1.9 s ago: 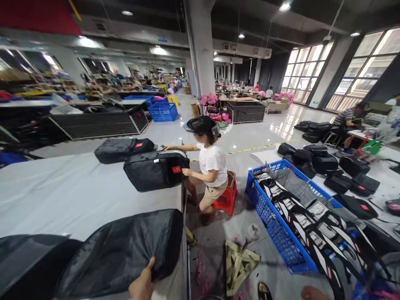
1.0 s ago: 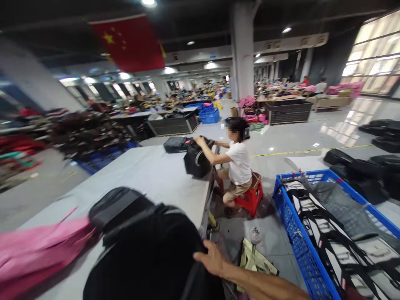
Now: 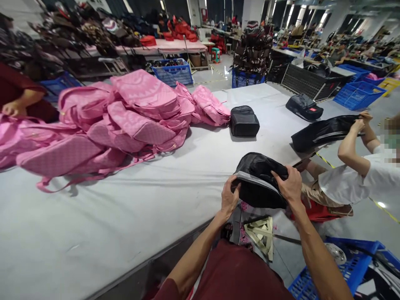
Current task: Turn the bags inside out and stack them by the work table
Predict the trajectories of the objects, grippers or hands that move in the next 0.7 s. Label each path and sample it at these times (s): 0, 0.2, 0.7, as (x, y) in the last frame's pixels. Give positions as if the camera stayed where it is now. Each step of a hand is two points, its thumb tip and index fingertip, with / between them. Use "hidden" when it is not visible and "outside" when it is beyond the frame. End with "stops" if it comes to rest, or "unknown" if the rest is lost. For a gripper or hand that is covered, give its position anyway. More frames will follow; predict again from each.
right hand: (274, 171)/(282, 167) (278, 176)/(287, 171) (279, 177)/(289, 174)

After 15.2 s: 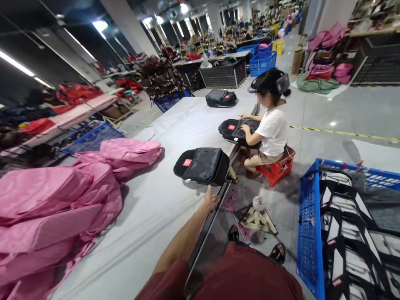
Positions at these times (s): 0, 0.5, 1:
black backpack: (203, 166) (198, 171) (184, 198)
left hand: (210, 186)/(213, 190) (202, 183)/(199, 184) (193, 213)/(190, 205)

